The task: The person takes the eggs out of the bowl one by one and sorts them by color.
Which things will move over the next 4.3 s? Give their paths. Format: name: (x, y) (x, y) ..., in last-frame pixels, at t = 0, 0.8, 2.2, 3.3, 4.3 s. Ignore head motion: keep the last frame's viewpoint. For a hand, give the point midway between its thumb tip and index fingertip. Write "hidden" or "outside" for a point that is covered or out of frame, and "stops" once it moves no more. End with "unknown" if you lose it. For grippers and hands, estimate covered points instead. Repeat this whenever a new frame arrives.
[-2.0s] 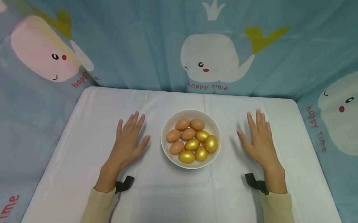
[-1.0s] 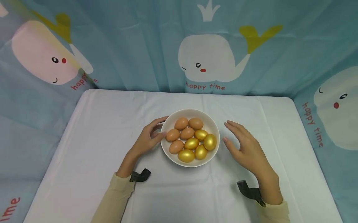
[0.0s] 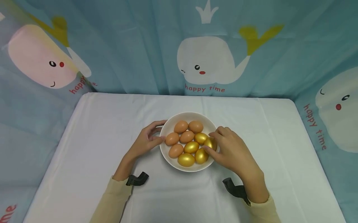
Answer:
golden egg: (210, 144) (206, 144) (218, 128) (229, 126) (229, 128)
right hand: (205, 144) (201, 148) (213, 131) (225, 127) (225, 128)

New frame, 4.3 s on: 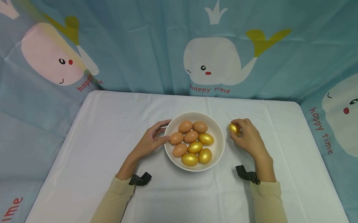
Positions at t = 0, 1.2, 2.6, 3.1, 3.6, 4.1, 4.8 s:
right hand: (230, 129) (225, 125) (197, 139) (199, 143) stops

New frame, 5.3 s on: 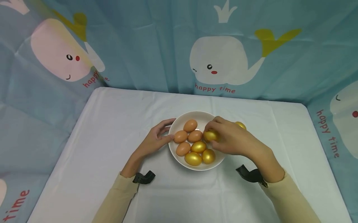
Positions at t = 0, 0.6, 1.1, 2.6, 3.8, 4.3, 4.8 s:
golden egg: (211, 136) (226, 131) (240, 128) (254, 126) (253, 129) stops
right hand: (207, 139) (221, 133) (237, 129) (250, 125) (249, 127) (249, 126) (251, 123)

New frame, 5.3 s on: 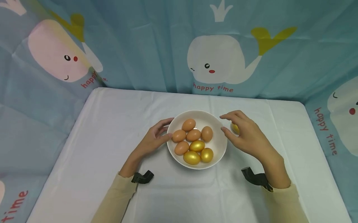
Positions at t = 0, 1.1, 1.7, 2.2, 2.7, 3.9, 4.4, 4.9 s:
golden egg: (197, 146) (197, 146) (195, 147) (196, 149) (195, 144) (219, 132) (239, 127) (256, 124)
right hand: (220, 125) (189, 147) (192, 150) (193, 151) (192, 146) (215, 135) (237, 131) (254, 124)

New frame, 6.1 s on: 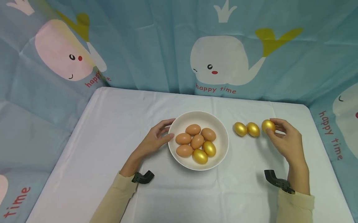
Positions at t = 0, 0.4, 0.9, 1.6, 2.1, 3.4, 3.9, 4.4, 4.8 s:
golden egg: (268, 126) (267, 129) (265, 129) (263, 130) (262, 129) hidden (261, 128) stops
right hand: (267, 125) (266, 126) (264, 127) (262, 127) (263, 126) (233, 124) (212, 131) (196, 141) (191, 149)

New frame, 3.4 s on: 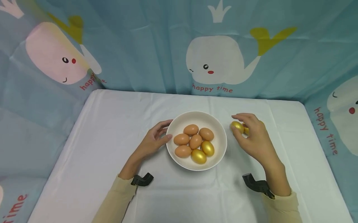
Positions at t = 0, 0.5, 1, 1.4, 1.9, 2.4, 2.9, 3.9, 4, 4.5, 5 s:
golden egg: (199, 156) (199, 156) (199, 156) (199, 156) (196, 154) (196, 158) (197, 157) (202, 148) (202, 148) (213, 141) (230, 131)
right hand: (231, 124) (210, 131) (194, 141) (190, 149) (190, 155) (194, 162) (195, 161) (197, 150) (198, 150) (210, 143) (229, 134)

